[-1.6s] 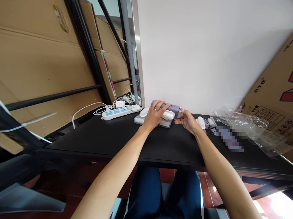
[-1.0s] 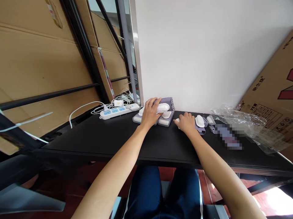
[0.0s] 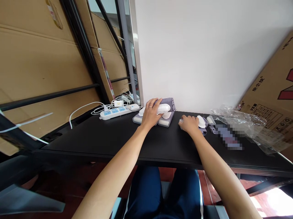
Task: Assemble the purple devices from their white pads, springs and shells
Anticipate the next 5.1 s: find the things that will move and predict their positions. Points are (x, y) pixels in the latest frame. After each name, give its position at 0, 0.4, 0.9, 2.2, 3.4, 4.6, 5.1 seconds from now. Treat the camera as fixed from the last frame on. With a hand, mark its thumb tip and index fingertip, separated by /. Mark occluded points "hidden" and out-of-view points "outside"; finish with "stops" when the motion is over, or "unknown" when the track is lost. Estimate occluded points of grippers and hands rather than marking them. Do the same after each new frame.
purple brush shell: (163, 105) (167, 103) (167, 107) (164, 111) (154, 108) (162, 109) (160, 109)
white oval brush pad: (163, 108) (162, 106) (165, 107) (162, 109) (152, 103) (161, 104) (160, 105)
purple end cap: hidden hidden (178, 114) (176, 114) (191, 109) (180, 112) (194, 105)
metal coil spring: hidden hidden hidden hidden (182, 102) hidden (184, 96)
small purple spring plate: hidden hidden hidden hidden (174, 99) (157, 107) (166, 111)
small white roller: (180, 122) hidden hidden hidden (187, 124) stops
left hand: (162, 111)/(162, 99) (170, 112)/(161, 99) (151, 99)/(152, 95) (154, 99)/(157, 101) (144, 102)/(146, 103) (161, 106)/(161, 102) (170, 113)/(170, 111)
right hand: (181, 122)/(183, 119) (173, 118)/(175, 108) (173, 114)/(173, 108) (175, 115)/(174, 109) (193, 107)/(194, 106) (181, 110)/(179, 108) (192, 105)/(197, 98)

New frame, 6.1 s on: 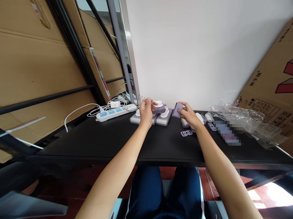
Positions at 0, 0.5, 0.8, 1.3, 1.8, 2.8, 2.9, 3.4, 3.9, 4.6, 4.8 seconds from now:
purple brush shell: (158, 109) (158, 109) (158, 109) (158, 108) (170, 112) (173, 114) (173, 114) (169, 109) (166, 113) (167, 112) (168, 112)
white oval brush pad: (157, 103) (157, 103) (157, 103) (157, 104) (171, 107) (180, 108) (180, 108) (177, 107) (173, 113) stops
purple end cap: (178, 110) (187, 107) (186, 111) hidden hidden hidden hidden hidden (189, 116) stops
metal coil spring: (146, 99) (179, 128) stops
left hand: (152, 97)/(154, 102) (182, 126)/(182, 121) (167, 112)/(169, 110) (159, 113)/(150, 99) (167, 117)/(166, 100) (176, 122)/(170, 102) (176, 122)/(170, 102) (175, 119)/(164, 98) (169, 109)/(169, 104) (168, 107)/(170, 106) (167, 107)/(170, 106)
right hand: (177, 110)/(178, 104) (187, 104)/(188, 101) (186, 113)/(186, 107) (185, 114)/(186, 111) (171, 112)/(179, 100) (178, 106)/(171, 104) (178, 106)/(171, 106) (175, 106)/(169, 108) (168, 118)/(168, 112) stops

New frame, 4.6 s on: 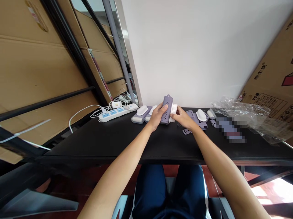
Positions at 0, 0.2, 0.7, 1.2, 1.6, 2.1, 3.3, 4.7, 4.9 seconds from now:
purple brush shell: (166, 110) (167, 110) (167, 110) (165, 110) (180, 106) (181, 110) hidden (180, 112) (180, 112)
white oval brush pad: (174, 109) (174, 110) (174, 110) (192, 102) (201, 97) (198, 97) (177, 105) (176, 108) (176, 108)
purple shell with white pad: (167, 114) (167, 114) (167, 114) (167, 114) (167, 114) hidden (156, 106) (143, 105) (147, 107)
clear plastic cap: hidden hidden hidden hidden hidden hidden hidden (170, 118) (174, 123)
small white roller: hidden hidden hidden hidden hidden hidden hidden (155, 110) (159, 117)
left hand: (168, 105)/(171, 104) (167, 105)/(170, 104) (168, 106)/(171, 104) (164, 102)/(169, 106) (184, 104)/(181, 104) (180, 107)/(179, 107) (167, 106)/(161, 99) (131, 97)/(133, 98) (142, 93)/(143, 95)
right hand: (170, 115)/(169, 109) (169, 115)/(169, 109) (169, 114)/(169, 109) (193, 98)/(191, 100) (198, 96)/(197, 100) (193, 99)/(198, 98) (175, 103)/(176, 101) (168, 119)/(170, 111) (169, 112)/(169, 110)

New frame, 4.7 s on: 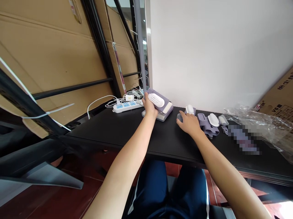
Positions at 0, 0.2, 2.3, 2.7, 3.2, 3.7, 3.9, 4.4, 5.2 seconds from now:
purple shell with white pad: (159, 102) (165, 104) (157, 100) (163, 102) (169, 103) (174, 104) (174, 104) (177, 105) (180, 105)
clear plastic cap: (179, 118) (183, 124) hidden hidden hidden hidden hidden hidden (187, 126)
small white roller: (168, 108) (171, 115) (174, 121) (181, 125) stops
left hand: (145, 93)/(147, 93) (157, 90)/(157, 92) (147, 92)/(154, 91) (152, 92)/(162, 93) (160, 94)/(172, 96) (163, 94)/(175, 97) (165, 95)/(176, 97) (172, 97)/(182, 102) (169, 94)/(179, 100)
right hand: (178, 119)/(181, 112) (181, 112)/(180, 111) (175, 123)/(173, 117) (178, 115)/(177, 109) (176, 113)/(178, 107) (176, 113)/(180, 107) (177, 111)/(183, 108) (175, 113)/(185, 97) (194, 101)/(193, 105)

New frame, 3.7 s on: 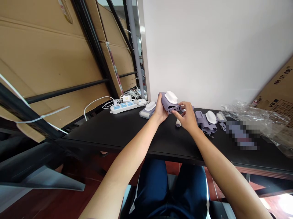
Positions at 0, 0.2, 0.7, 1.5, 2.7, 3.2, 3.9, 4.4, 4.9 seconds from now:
purple shell with white pad: (171, 103) (172, 103) (175, 104) (178, 104) (171, 104) (170, 101) (171, 100) (172, 101) (164, 98)
left hand: (160, 93)/(172, 96) (161, 94)/(173, 96) (169, 95)/(179, 100) (165, 92)/(176, 98) (163, 92)/(165, 94) (160, 91)/(161, 95) (161, 92)/(164, 92) (163, 93)/(164, 95) (157, 91)/(158, 96)
right hand: (173, 111)/(178, 105) (174, 109)/(180, 106) (172, 111)/(182, 95) (191, 99)/(190, 103) (179, 111)/(180, 112) (180, 108)/(179, 109) (180, 108)/(180, 109) (180, 109)/(179, 110) (180, 106)/(183, 109)

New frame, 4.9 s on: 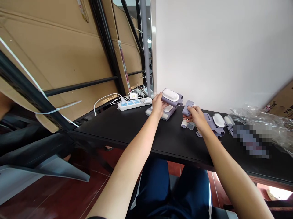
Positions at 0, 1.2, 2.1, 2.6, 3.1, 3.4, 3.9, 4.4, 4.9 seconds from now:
purple shell with white pad: (172, 97) (162, 96) (175, 122) stops
purple end cap: (188, 108) (205, 102) (206, 102) (197, 103) (199, 102) (203, 99) (189, 106) (203, 101) (200, 105)
metal coil spring: (182, 105) (192, 102) (193, 102) (185, 103) (182, 98) (190, 90) (176, 92) (177, 91) (219, 144)
small purple spring plate: hidden (182, 103) (182, 104) (175, 101) hidden hidden hidden hidden hidden
left hand: (165, 91)/(164, 95) (153, 93)/(155, 93) (177, 107)/(176, 107) (174, 95)/(177, 96) unknown
right hand: (187, 107)/(190, 109) (205, 100)/(206, 103) (207, 99)/(206, 103) (196, 103)/(196, 103) (197, 108)/(199, 98) (198, 103)/(205, 97) (186, 107)/(189, 106) (200, 102)/(202, 100) (197, 105)/(201, 102)

